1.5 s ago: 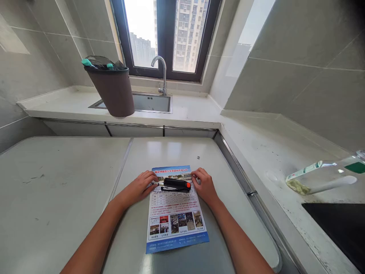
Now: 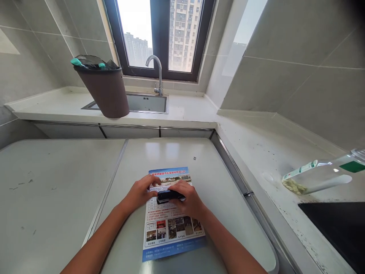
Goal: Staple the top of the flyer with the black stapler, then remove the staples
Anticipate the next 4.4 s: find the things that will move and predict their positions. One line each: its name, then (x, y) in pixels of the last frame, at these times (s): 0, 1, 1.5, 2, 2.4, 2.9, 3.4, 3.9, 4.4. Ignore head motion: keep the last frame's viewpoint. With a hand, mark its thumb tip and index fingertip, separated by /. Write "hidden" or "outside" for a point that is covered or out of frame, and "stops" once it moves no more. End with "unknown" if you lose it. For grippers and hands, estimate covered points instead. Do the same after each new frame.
black stapler with orange button: (170, 196) (193, 181) (183, 186) (181, 186) (180, 186) (186, 183) (194, 176) (147, 190) (190, 188)
blue and white printed flyer: (171, 211) (159, 203) (160, 204) (161, 204) (161, 204) (161, 205) (166, 207) (165, 205) (199, 202)
left hand: (156, 189)/(159, 186) (138, 170)/(139, 172) (141, 170)/(141, 173) (142, 170)/(141, 173) (142, 171)/(141, 173) (141, 171)/(141, 173) (142, 174)/(144, 175) (142, 172)/(144, 172) (131, 165)/(127, 179)
right hand: (170, 199)/(168, 190) (196, 182)/(191, 175) (189, 185)/(179, 179) (188, 186)/(177, 179) (187, 186)/(178, 179) (191, 190)/(177, 183) (204, 179)/(198, 167) (159, 194)/(153, 180) (197, 190)/(192, 176)

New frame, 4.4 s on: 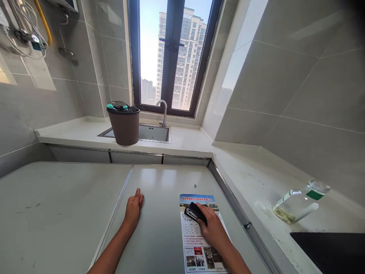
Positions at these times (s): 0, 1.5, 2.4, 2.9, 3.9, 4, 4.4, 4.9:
black stapler with orange button: (196, 214) (139, 222) (139, 222) (139, 222) (139, 222) (139, 222) (137, 221) (171, 212)
blue and white printed flyer: (202, 234) (202, 230) (188, 229) (139, 236) (141, 245) (141, 245) (141, 245) (179, 236)
left hand: (141, 189)/(136, 204) (120, 190)/(117, 206) (112, 193)/(108, 208) (107, 192)/(104, 209) (116, 188)/(112, 204) (117, 187)/(112, 203) (120, 187)/(114, 203) (143, 193)/(134, 205)
right hand: (201, 218)/(195, 203) (213, 194)/(212, 202) (182, 195)/(181, 185) (138, 199)/(140, 186) (204, 193)/(204, 200) (197, 192)/(199, 201) (137, 234)/(140, 219) (175, 221)/(174, 211)

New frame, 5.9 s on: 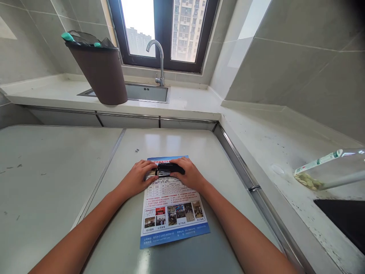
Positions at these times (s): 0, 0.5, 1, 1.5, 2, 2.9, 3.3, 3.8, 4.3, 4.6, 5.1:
small strip of staples: hidden hidden hidden hidden hidden (136, 161) (154, 159) (173, 157) (191, 155) (198, 155) (198, 153)
left hand: (158, 177)/(160, 169) (158, 176)/(158, 171) (157, 175)/(156, 171) (156, 176)/(154, 173) (138, 153)/(151, 156) (139, 161)/(139, 162) (157, 179)/(160, 171) (161, 187)/(162, 176) (141, 157)/(140, 160) (142, 160)/(141, 149) (144, 161)/(146, 153)
right hand: (171, 173)/(170, 163) (185, 159)/(185, 170) (184, 160)/(190, 173) (168, 183)/(169, 166) (176, 172)/(165, 169) (174, 172)/(173, 164) (171, 174)/(169, 164) (161, 189)/(155, 184) (190, 157)/(190, 159) (198, 155)/(198, 158) (199, 154)/(197, 154)

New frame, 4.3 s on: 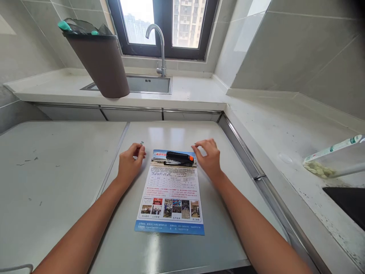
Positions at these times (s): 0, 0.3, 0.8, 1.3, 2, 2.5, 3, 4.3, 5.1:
small strip of staples: (142, 143) (142, 143) (142, 147) (141, 151) (161, 158) (160, 158) hidden hidden hidden
left hand: (145, 148)/(145, 151) (147, 151)/(145, 141) (148, 153)/(150, 145) (143, 152)/(146, 150) (158, 161)/(164, 159) (158, 160)/(161, 161) (156, 159)/(160, 158) (159, 161)/(161, 159) (161, 164)/(165, 162)
right hand: (194, 147)/(193, 149) (201, 145)/(202, 148) (203, 145)/(201, 145) (203, 144)/(199, 144) (178, 163)/(176, 153) (178, 163)/(175, 154) (179, 163)/(176, 154) (178, 164)/(176, 156) (181, 162)/(180, 155)

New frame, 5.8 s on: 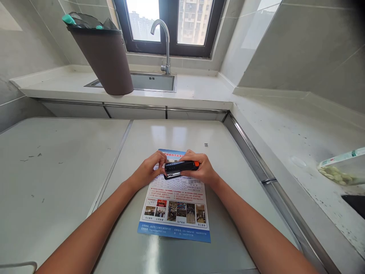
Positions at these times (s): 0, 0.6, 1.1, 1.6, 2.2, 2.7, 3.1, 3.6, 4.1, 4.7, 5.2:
black stapler with orange button: (181, 167) (201, 144) (203, 144) (201, 145) (196, 149) (192, 158) (182, 164) (185, 161) (184, 161) (185, 162) (188, 159)
blue and white printed flyer: (176, 193) (177, 191) (167, 201) (134, 208) (151, 203) (159, 181) stops
left hand: (167, 167)/(160, 169) (168, 163)/(169, 151) (157, 162)/(168, 156) (136, 165)/(144, 158) (151, 155)/(149, 156) (143, 150)/(147, 148) stops
right hand: (180, 174)/(178, 164) (199, 146)/(203, 141) (202, 145)/(205, 142) (200, 146)/(203, 143) (196, 151)/(195, 144) (191, 158)/(189, 153) (184, 165)/(176, 159) (187, 161)/(176, 156) (186, 161)/(175, 157) (188, 163)/(173, 159) (196, 158)/(184, 152)

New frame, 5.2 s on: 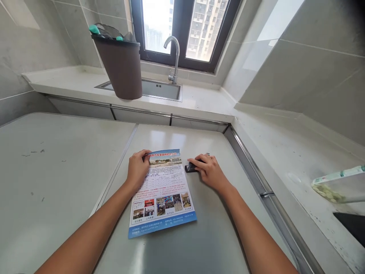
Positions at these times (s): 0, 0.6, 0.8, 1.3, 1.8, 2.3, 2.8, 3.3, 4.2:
black stapler with orange button: (192, 167) (180, 161) (159, 165) (200, 177) (217, 182) stops
blue and white printed flyer: (162, 189) (161, 193) (159, 191) (201, 203) (218, 202) stops
left hand: (149, 156)/(154, 154) (144, 158)/(147, 151) (140, 157)/(142, 151) (135, 158)/(139, 153) (138, 160)/(141, 162) (155, 170)/(159, 174) (176, 202)/(179, 204) (173, 198)/(175, 204) (84, 145)/(84, 153)
right hand: (200, 166)/(189, 160) (183, 165)/(179, 154) (162, 170)/(158, 157) (203, 182)/(199, 169) (240, 167)/(243, 179) (239, 169)/(244, 178) (237, 169)/(242, 179) (236, 169)/(241, 179) (233, 169)/(238, 179)

